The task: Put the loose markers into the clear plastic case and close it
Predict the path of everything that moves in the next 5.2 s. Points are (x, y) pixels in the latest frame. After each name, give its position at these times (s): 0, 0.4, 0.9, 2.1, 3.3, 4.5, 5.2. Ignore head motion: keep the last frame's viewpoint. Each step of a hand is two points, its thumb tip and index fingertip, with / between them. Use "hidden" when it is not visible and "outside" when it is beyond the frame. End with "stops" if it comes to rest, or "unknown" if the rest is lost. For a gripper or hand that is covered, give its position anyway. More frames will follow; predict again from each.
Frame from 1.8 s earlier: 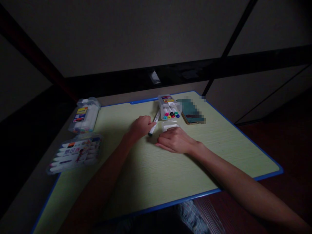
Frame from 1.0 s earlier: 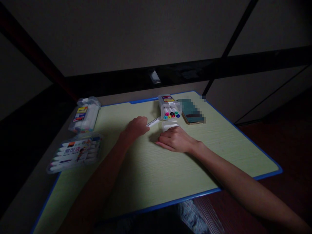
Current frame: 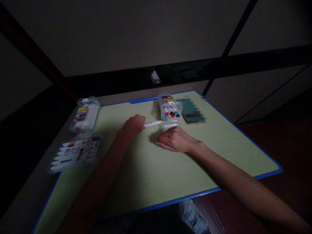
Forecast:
white marker with dark green cap: (148, 125) (147, 121) (158, 126) (165, 121) (171, 114) (170, 112) (170, 110)
left hand: (143, 127)/(143, 126) (140, 126)/(139, 126) (159, 130)/(159, 130) (166, 118)/(166, 117) (167, 135)/(167, 136) stops
right hand: (157, 144)/(163, 143) (157, 142)/(163, 142) (158, 142)/(163, 141) (162, 136)/(159, 133) (172, 119)/(170, 115) (172, 118)/(173, 116) (175, 116)/(172, 112)

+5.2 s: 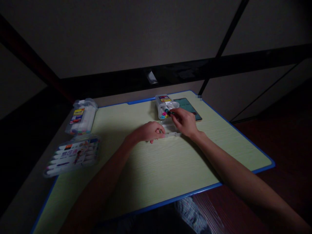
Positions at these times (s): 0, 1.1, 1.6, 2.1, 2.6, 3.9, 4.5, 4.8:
left hand: (165, 137)/(164, 136) (161, 134)/(161, 134) (161, 130)/(162, 125) (160, 127)/(158, 127) (160, 126)/(155, 118) (161, 121)/(159, 116) stops
right hand: (172, 116)/(169, 112) (179, 111)/(177, 107) (179, 111)/(177, 107) (179, 112)/(175, 109) (172, 117)/(170, 111) (169, 120)/(169, 114) (168, 120)/(168, 112) (169, 121)/(167, 112)

